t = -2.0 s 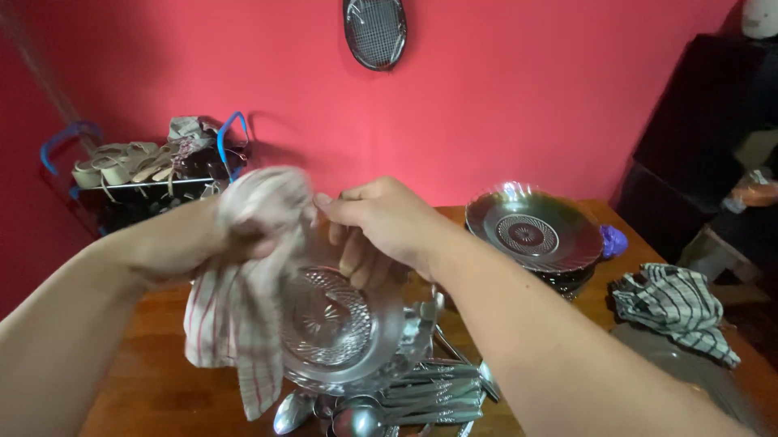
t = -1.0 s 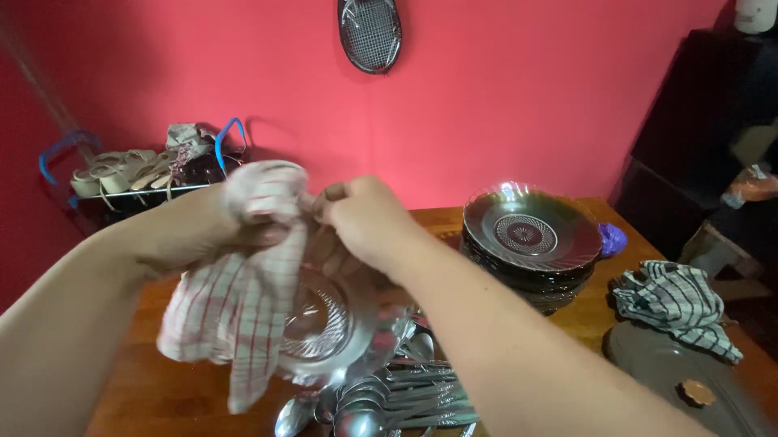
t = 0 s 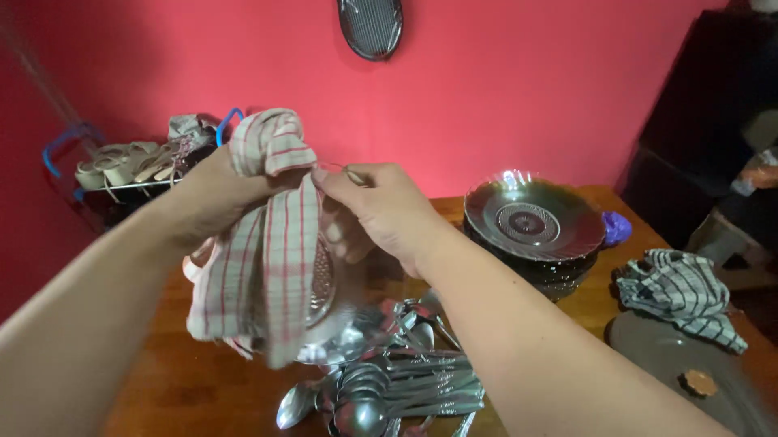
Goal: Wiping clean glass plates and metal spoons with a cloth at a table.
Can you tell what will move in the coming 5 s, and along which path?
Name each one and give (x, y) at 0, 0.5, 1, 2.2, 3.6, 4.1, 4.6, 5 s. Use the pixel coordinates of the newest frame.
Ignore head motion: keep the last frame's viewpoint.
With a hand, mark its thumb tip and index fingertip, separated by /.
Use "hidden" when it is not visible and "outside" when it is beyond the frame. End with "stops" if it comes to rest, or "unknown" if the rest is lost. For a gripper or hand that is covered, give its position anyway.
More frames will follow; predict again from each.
red-striped white dish cloth: (261, 243) (237, 284) (243, 273) (268, 278) (252, 267) (239, 289) (241, 301) (244, 300)
clear glass plate: (314, 269) (313, 307) (315, 269) (344, 314) (310, 235) (316, 297) (320, 324) (313, 289)
left hand: (294, 182)/(295, 168) (273, 207)/(286, 191) (269, 219)/(280, 197) (302, 218)/(311, 209) (237, 195)/(257, 191) (267, 216)/(280, 199) (287, 227)/(299, 201) (264, 218)/(279, 207)
right hand: (319, 171)/(329, 209) (309, 169)/(303, 210) (343, 172)/(349, 210) (333, 191)/(323, 214) (366, 152)/(343, 173) (333, 172)/(331, 190) (312, 206)/(310, 221) (348, 196)/(340, 218)

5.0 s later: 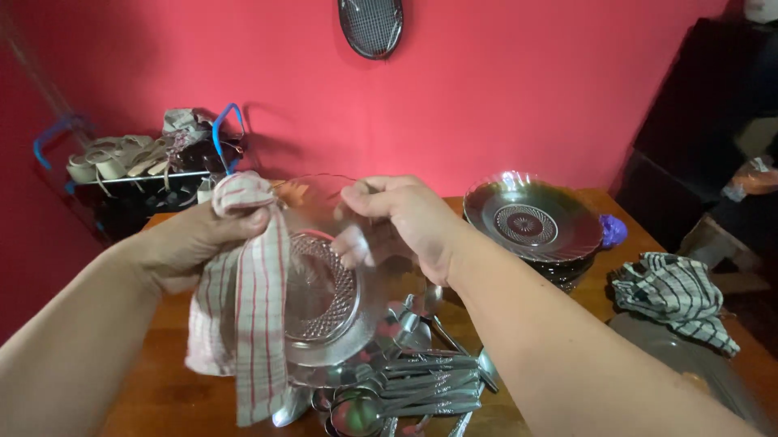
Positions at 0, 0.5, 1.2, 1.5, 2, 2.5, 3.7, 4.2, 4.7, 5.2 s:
red-striped white dish cloth: (243, 291) (330, 245) (277, 270) (254, 290) (243, 291) (252, 287) (240, 242) (241, 260) (261, 284) (250, 287)
clear glass plate: (314, 282) (354, 282) (346, 278) (322, 305) (312, 318) (320, 313) (312, 227) (321, 283) (335, 318) (333, 304)
left hand: (264, 210)/(280, 199) (361, 248)/(334, 248) (292, 200)/(314, 174) (289, 209)/(302, 197) (278, 226)/(294, 191) (294, 215)/(308, 195) (228, 195)/(250, 173) (256, 224)/(276, 180) (294, 250)/(302, 229) (279, 211)/(293, 180)
right hand: (350, 189)/(342, 211) (374, 189)/(348, 190) (342, 178)/(330, 201) (325, 186)/(321, 202) (324, 215)/(307, 222) (313, 198)/(323, 219) (376, 164)/(371, 179) (344, 190)/(362, 220) (320, 222)/(324, 236) (333, 198)/(327, 219)

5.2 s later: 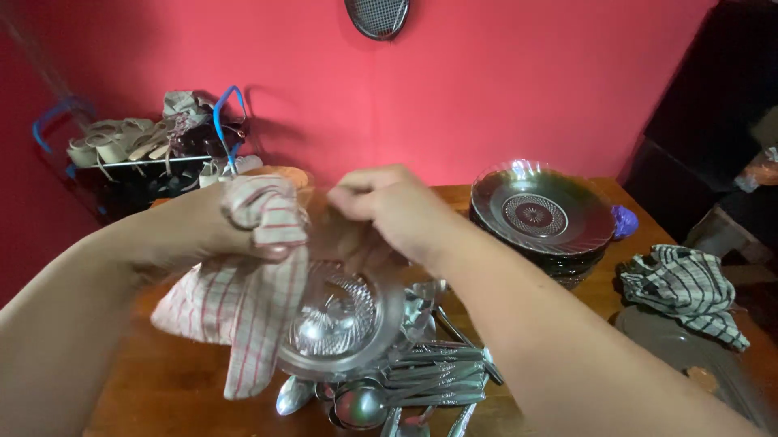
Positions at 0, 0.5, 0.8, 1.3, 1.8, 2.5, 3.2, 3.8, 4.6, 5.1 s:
red-striped white dish cloth: (249, 285) (265, 291) (239, 252) (250, 271) (241, 278) (257, 257) (268, 277) (256, 284) (235, 276) (240, 291)
clear glass plate: (334, 303) (343, 315) (315, 243) (335, 293) (328, 285) (324, 244) (340, 308) (329, 308) (314, 244) (336, 303)
left hand: (278, 206)/(294, 174) (316, 245)/(322, 215) (228, 196)/(247, 162) (278, 223)/(296, 184) (268, 228)/(290, 185) (246, 185)/(265, 172) (304, 243)/(295, 221) (292, 242)/(301, 211) (231, 222)/(249, 186) (257, 247)/(273, 199)
right hand: (335, 193)/(329, 215) (335, 211)/(316, 208) (358, 166)/(359, 186) (340, 192)/(349, 216) (358, 192)/(355, 212) (366, 183)/(362, 191) (351, 223)/(331, 206) (320, 204)/(330, 222) (368, 151)/(353, 170) (326, 192)/(328, 199)

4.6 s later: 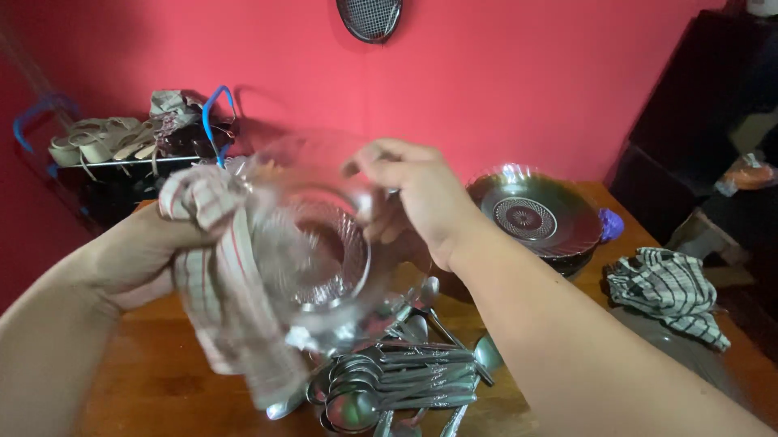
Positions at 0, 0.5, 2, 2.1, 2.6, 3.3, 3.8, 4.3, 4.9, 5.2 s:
red-striped white dish cloth: (229, 279) (235, 294) (227, 252) (240, 252) (248, 281) (225, 284) (231, 297) (238, 286) (304, 238) (265, 262)
clear glass plate: (310, 246) (332, 306) (295, 223) (306, 224) (338, 305) (307, 270) (314, 319) (321, 290) (336, 274) (323, 245)
left hand: (225, 225)/(243, 188) (252, 250)/(269, 202) (198, 161)/(220, 159) (211, 168)/(228, 160) (305, 220)/(305, 205) (234, 219)/(248, 193) (264, 250)/(286, 192) (255, 233)/(271, 184) (324, 222)/(309, 210) (272, 180)/(285, 170)
right hand: (365, 154)/(349, 172) (323, 195)/(325, 202) (367, 142)/(361, 169) (382, 131)/(367, 160) (337, 190)/(338, 213) (326, 175)/(347, 201) (298, 222)/(299, 229) (335, 201)/(348, 224) (351, 184)/(332, 182) (360, 170)/(356, 190)

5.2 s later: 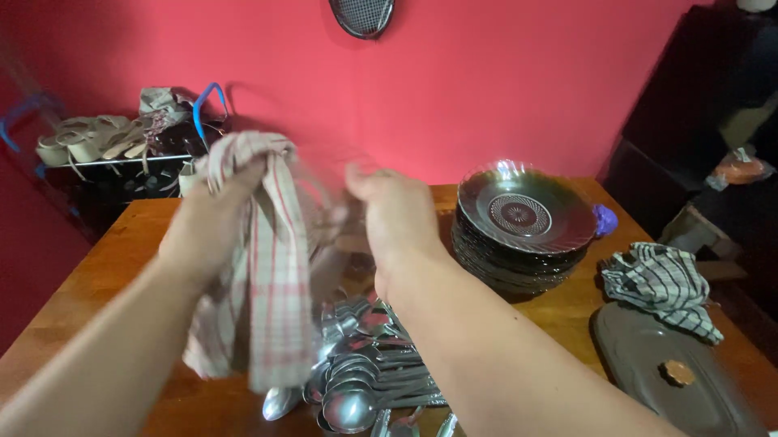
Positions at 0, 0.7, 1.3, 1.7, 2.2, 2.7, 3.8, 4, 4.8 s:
red-striped white dish cloth: (258, 261) (217, 310) (180, 218) (293, 239) (219, 266) (229, 299) (254, 304) (230, 311) (257, 310)
clear glass plate: (316, 243) (263, 217) (318, 240) (344, 219) (302, 268) (309, 311) (300, 254) (312, 316) (328, 328)
left hand: (263, 177)/(277, 167) (185, 203)/(204, 205) (218, 200)/(199, 204) (307, 279)/(334, 290) (272, 189)/(256, 182) (277, 274)/(260, 226) (244, 213)/(208, 203) (279, 267)/(227, 265) (297, 273)/(290, 246)
right hand: (353, 166)/(349, 186) (217, 281)/(229, 261) (367, 191)/(354, 177) (398, 163)/(367, 170) (338, 187)/(310, 183) (332, 192)/(312, 211) (349, 295)/(315, 221) (355, 304)/(300, 253) (358, 294)/(344, 288)

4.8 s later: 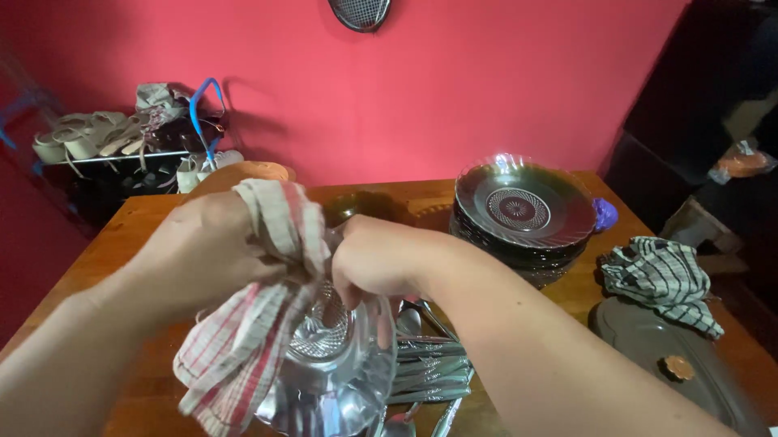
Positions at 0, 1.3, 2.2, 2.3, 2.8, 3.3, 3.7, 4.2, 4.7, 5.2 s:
red-striped white dish cloth: (249, 310) (253, 309) (238, 305) (245, 280) (261, 305) (264, 281) (250, 285) (260, 297) (253, 293) (266, 292)
clear glass plate: (322, 328) (323, 286) (326, 285) (316, 304) (317, 236) (319, 253) (321, 298) (343, 303) (312, 252) (327, 278)
left hand: (291, 272)/(283, 244) (267, 249)/(249, 244) (257, 244)/(242, 237) (277, 244)/(270, 230) (259, 243)/(244, 240) (250, 219)/(251, 208) (286, 252)/(277, 227) (275, 258)/(268, 245) (248, 210)/(245, 198) (263, 235)/(256, 229)
right hand: (352, 293)/(339, 287) (352, 256)/(318, 235) (360, 284)/(308, 256) (345, 273)/(334, 269) (365, 226)/(329, 201) (336, 235)/(319, 208) (356, 282)/(342, 277) (359, 268)/(339, 266) (364, 276)/(318, 213) (360, 253)/(320, 239)

